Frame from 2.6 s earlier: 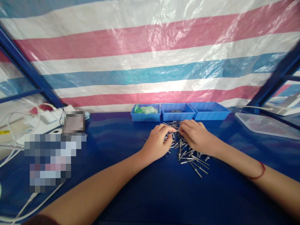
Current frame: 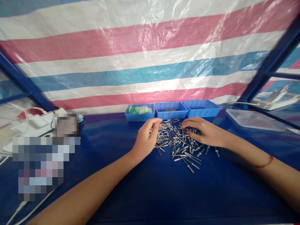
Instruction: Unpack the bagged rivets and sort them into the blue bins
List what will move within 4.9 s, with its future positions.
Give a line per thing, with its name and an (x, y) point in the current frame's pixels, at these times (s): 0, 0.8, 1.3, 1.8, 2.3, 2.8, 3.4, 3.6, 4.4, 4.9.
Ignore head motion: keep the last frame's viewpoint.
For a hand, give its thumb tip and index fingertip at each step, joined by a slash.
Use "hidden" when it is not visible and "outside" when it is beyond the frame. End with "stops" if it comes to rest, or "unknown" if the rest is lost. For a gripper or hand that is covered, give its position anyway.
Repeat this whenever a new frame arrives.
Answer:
pile of silver rivets: (180, 141) (176, 141) (176, 143) (176, 143) (176, 143) (176, 143) (176, 143) (176, 143) (176, 135) (172, 133)
silver rivet: hidden hidden (158, 137) (166, 127) (165, 125) (164, 125) (180, 100) hidden hidden hidden
left hand: (157, 124)/(162, 121) (150, 134)/(161, 129) (147, 127)/(154, 121) (147, 122)/(152, 119) (163, 129)/(164, 130) (165, 130)/(165, 130) (154, 122)/(155, 116) (153, 127)/(154, 123) (155, 154)/(154, 125) (169, 140)/(166, 124)
right hand: (187, 134)/(181, 131) (165, 142)/(163, 145) (159, 137)/(159, 141) (171, 130)/(168, 133) (169, 127)/(168, 120) (167, 127)/(165, 127) (181, 101)/(180, 103) (179, 99)/(178, 99) (188, 153)/(180, 130) (174, 142)/(171, 130)

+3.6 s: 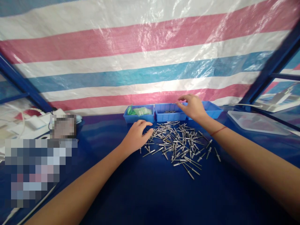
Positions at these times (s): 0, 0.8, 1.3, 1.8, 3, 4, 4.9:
pile of silver rivets: (178, 142) (174, 142) (171, 137) (167, 136) stops
silver rivet: hidden hidden hidden hidden (169, 133) hidden (175, 138)
left hand: (152, 130)/(152, 125) (153, 159)/(153, 128) (168, 144)/(166, 127) (165, 139)/(168, 131) (164, 133)/(165, 131) (177, 151)/(175, 152) (177, 146)/(174, 142)
right hand: (178, 101)/(177, 101) (188, 158)/(180, 133) (173, 145)/(170, 133) (171, 135)/(166, 135) (175, 132)/(173, 134) (173, 150)/(170, 152) (176, 134)/(177, 128)

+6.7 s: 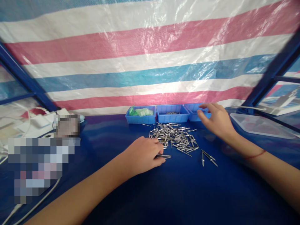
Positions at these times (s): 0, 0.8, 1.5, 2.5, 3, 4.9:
silver rivet: hidden (171, 145) (173, 140) (201, 111) hidden hidden
left hand: (163, 160)/(160, 158) (169, 146)/(168, 148) (173, 142)/(171, 144) (165, 155)/(164, 155) (167, 145)/(166, 148) (171, 147)/(169, 149)
right hand: (198, 112)/(197, 109) (179, 139)/(174, 140) (177, 140)/(175, 141) (204, 108)/(202, 114) (180, 136)/(177, 139) unknown

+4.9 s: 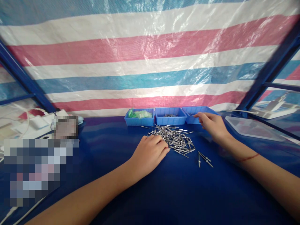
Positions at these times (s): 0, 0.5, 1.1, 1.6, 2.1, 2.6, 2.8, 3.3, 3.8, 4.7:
silver rivet: hidden (169, 139) (170, 138) (180, 117) (196, 115) hidden hidden hidden hidden hidden
left hand: (168, 149)/(167, 151) (166, 139)/(168, 142) (168, 141)/(167, 141) (168, 142)/(168, 135) (156, 153)/(154, 152) (163, 144)/(163, 146) (166, 143)/(166, 145) (167, 138)/(165, 138) (166, 137)/(165, 137) (150, 141)/(154, 142)

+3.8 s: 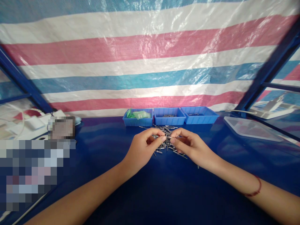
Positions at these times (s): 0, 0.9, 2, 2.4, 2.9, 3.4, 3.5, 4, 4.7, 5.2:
silver rivet: hidden hidden (168, 141) (169, 143) (167, 139) (196, 115) hidden hidden hidden hidden
silver rivet: hidden hidden hidden hidden hidden hidden hidden (168, 140) (168, 137) (178, 126)
left hand: (164, 138)/(163, 138) (149, 141)/(153, 143) (166, 142)/(168, 147) (170, 147)/(170, 147) (164, 141)/(163, 137) (162, 153)/(160, 155) (163, 151)/(161, 154) (165, 142)/(166, 143) (163, 138)/(165, 139) (163, 143)/(164, 137)
right hand: (170, 140)/(172, 141) (198, 112)/(200, 109) (169, 143)/(168, 142) (170, 144)/(170, 144) (169, 141)/(169, 144) (200, 112)/(197, 116) (194, 115)/(192, 118) (170, 144)/(169, 146) (170, 141)/(170, 143) (181, 127)/(182, 131)

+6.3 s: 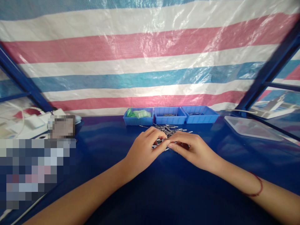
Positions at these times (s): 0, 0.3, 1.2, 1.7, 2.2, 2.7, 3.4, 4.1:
silver rivet: (168, 141) (169, 141) (200, 113) hidden hidden hidden hidden hidden
left hand: (166, 141)/(165, 142) (166, 141)/(167, 141) (167, 154)/(163, 150) (164, 141)/(164, 143) (167, 142)/(167, 140) (165, 141)/(166, 142) (151, 147)/(154, 148) (167, 145)/(168, 144)
right hand: (170, 145)/(166, 146) (170, 145)/(168, 145) (205, 108)/(201, 114) (171, 145)/(170, 141) (171, 144)/(169, 146) (175, 141)/(173, 143) (200, 111)/(197, 116) (169, 148)/(168, 151)

